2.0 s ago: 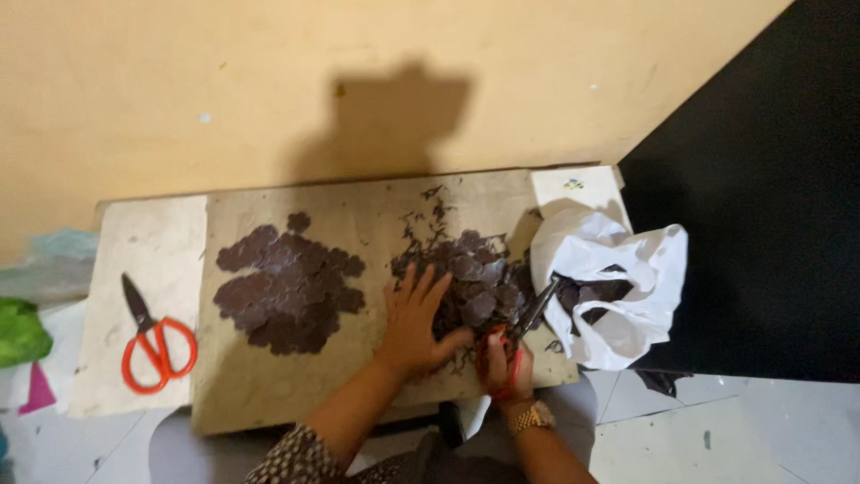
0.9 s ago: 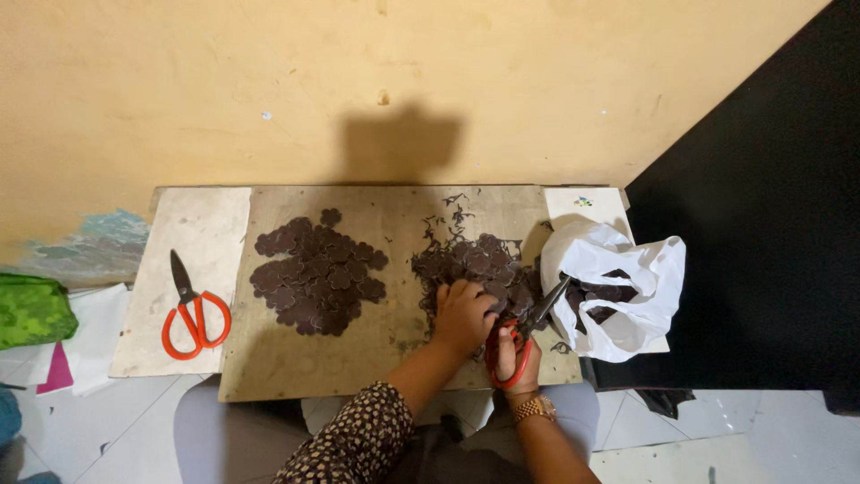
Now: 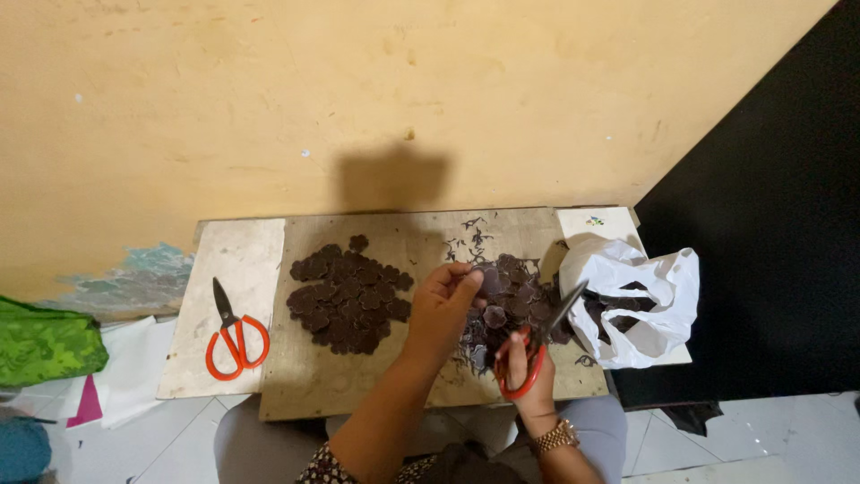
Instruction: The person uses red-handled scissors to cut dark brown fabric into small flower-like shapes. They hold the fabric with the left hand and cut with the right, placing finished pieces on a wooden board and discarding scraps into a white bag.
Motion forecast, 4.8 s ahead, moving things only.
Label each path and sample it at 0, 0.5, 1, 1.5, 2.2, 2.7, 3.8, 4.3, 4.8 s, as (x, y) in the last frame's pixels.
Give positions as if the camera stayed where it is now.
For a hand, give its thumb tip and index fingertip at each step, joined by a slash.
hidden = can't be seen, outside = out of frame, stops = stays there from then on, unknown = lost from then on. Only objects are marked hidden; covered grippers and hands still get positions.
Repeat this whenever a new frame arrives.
large red-handled scissors: (540, 336) (625, 246) (605, 283) (575, 314) (569, 314) (519, 327) (512, 328) stops
small dark brown fabric piece: (488, 280) (517, 264) (514, 289) (511, 307) (513, 290) (477, 255) (497, 280) stops
left hand: (476, 276)/(478, 275) (453, 230)/(468, 207) (503, 306)/(509, 298) (488, 302)/(504, 298) (499, 297)/(502, 285) (467, 269)/(458, 265) (493, 290)/(482, 286) (493, 290)/(485, 291) (496, 290)/(489, 290)
right hand: (515, 333)/(506, 344) (543, 259)/(563, 253) (537, 305)/(556, 293) (542, 334)/(532, 307) (516, 331)/(528, 319) (479, 349)/(487, 328) (490, 341)/(480, 328) (488, 347)/(484, 337) (493, 350)/(489, 343)

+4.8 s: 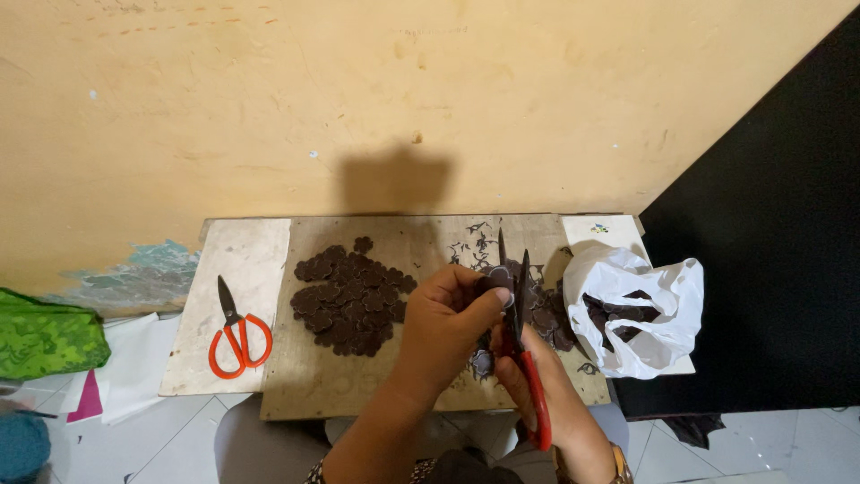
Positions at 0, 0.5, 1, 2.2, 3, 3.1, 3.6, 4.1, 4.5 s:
large red-handled scissors: (517, 339) (522, 337) (529, 329) (628, 326) (630, 328) (630, 326) (595, 323) (617, 324) (620, 326)
small dark brown fabric piece: (499, 286) (502, 286) (514, 278) (530, 321) (529, 314) (531, 315) (512, 315) (521, 309) (525, 306)
left hand: (501, 294)/(494, 295) (505, 296)/(497, 292) (511, 299)/(502, 260) (512, 316)/(516, 299) (504, 301)/(517, 294) (519, 318)/(519, 312) (498, 297)/(496, 264) (503, 313)/(490, 267) (485, 281)/(491, 267)
right hand: (497, 355)/(493, 348) (509, 353)/(504, 359) (523, 349)/(498, 343) (553, 325)/(570, 327) (555, 321)/(575, 324) (556, 321)/(575, 324) (529, 331)/(549, 331) (557, 319)/(564, 324) (550, 321)/(568, 326)

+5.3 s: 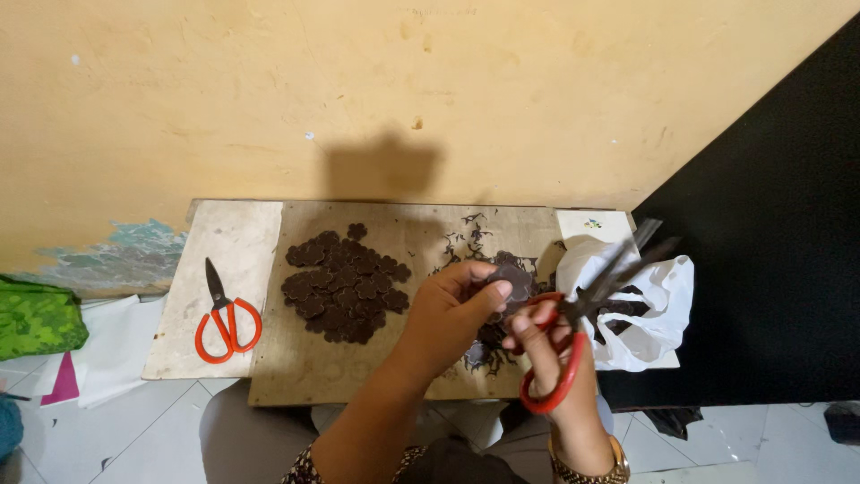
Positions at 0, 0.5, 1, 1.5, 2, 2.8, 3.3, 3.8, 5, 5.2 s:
large red-handled scissors: (578, 311) (508, 333) (512, 332) (512, 331) (510, 332) (512, 334) (509, 332) (515, 332) stops
small dark brown fabric piece: (508, 285) (495, 272) (499, 275) (502, 276) (495, 277) (496, 282) (494, 281) (499, 283) (498, 292) (497, 297)
left hand: (502, 289)/(506, 285) (492, 283)/(482, 278) (497, 288)/(488, 287) (498, 286)/(490, 292) (491, 285)/(484, 287) (495, 291)/(485, 289) (495, 288)/(485, 285) (497, 293)/(494, 287) (493, 296)/(491, 294) (496, 302)/(493, 302)
right hand: (520, 321)/(533, 321) (478, 353)/(476, 334) (495, 347)/(479, 336) (506, 346)/(480, 339) (501, 344)/(487, 351) (498, 349)/(495, 355) (495, 346)/(492, 352) (506, 352)/(483, 332) (493, 359)/(490, 351) (493, 355)/(488, 347)

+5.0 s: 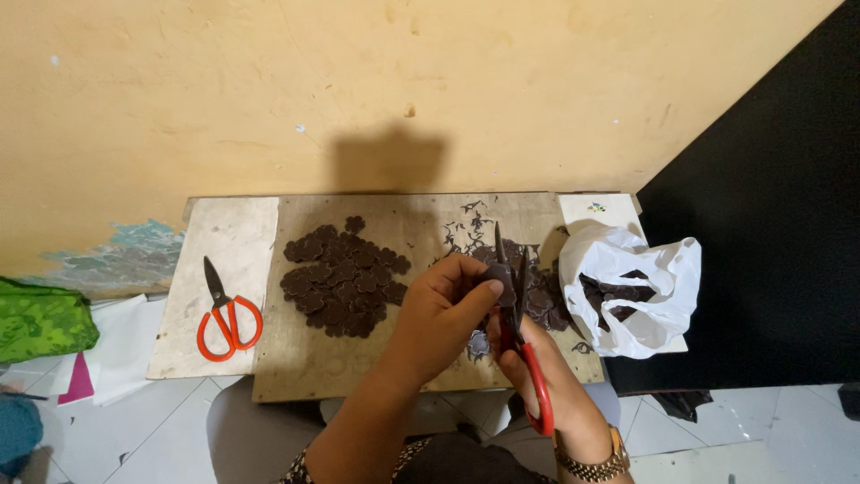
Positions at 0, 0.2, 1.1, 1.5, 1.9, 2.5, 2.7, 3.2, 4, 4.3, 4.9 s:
right hand: (495, 350)/(493, 342) (495, 346)/(491, 338) (519, 353)/(490, 343) (510, 338)/(493, 344) (509, 327)/(495, 340) stops

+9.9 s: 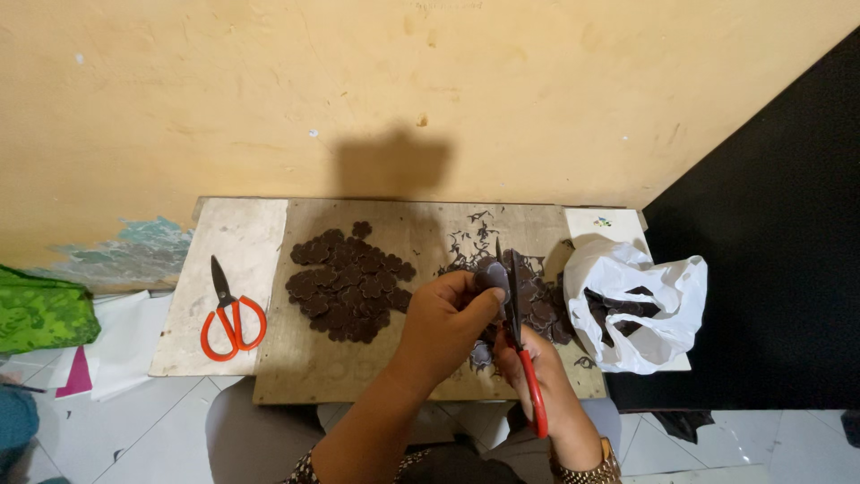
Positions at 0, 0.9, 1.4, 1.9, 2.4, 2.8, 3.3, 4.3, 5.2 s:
small dark brown fabric piece: (493, 281) (496, 284) (497, 290) (497, 289) (497, 291) (493, 293) (504, 303) stops
left hand: (496, 294)/(497, 303) (500, 299)/(499, 306) (502, 305)/(503, 312) (500, 295)/(500, 296) (501, 298)/(501, 295) (498, 298)/(499, 297) (503, 304)/(504, 303) (500, 305)/(499, 303) (506, 311)/(501, 310)
right hand: (506, 347)/(501, 360) (503, 354)/(503, 359) (500, 359)/(499, 357) (501, 358)/(489, 336) (505, 352)/(493, 351) (498, 355)/(487, 343) (509, 353)/(493, 353) (498, 363)/(497, 357) (509, 366)/(493, 354)

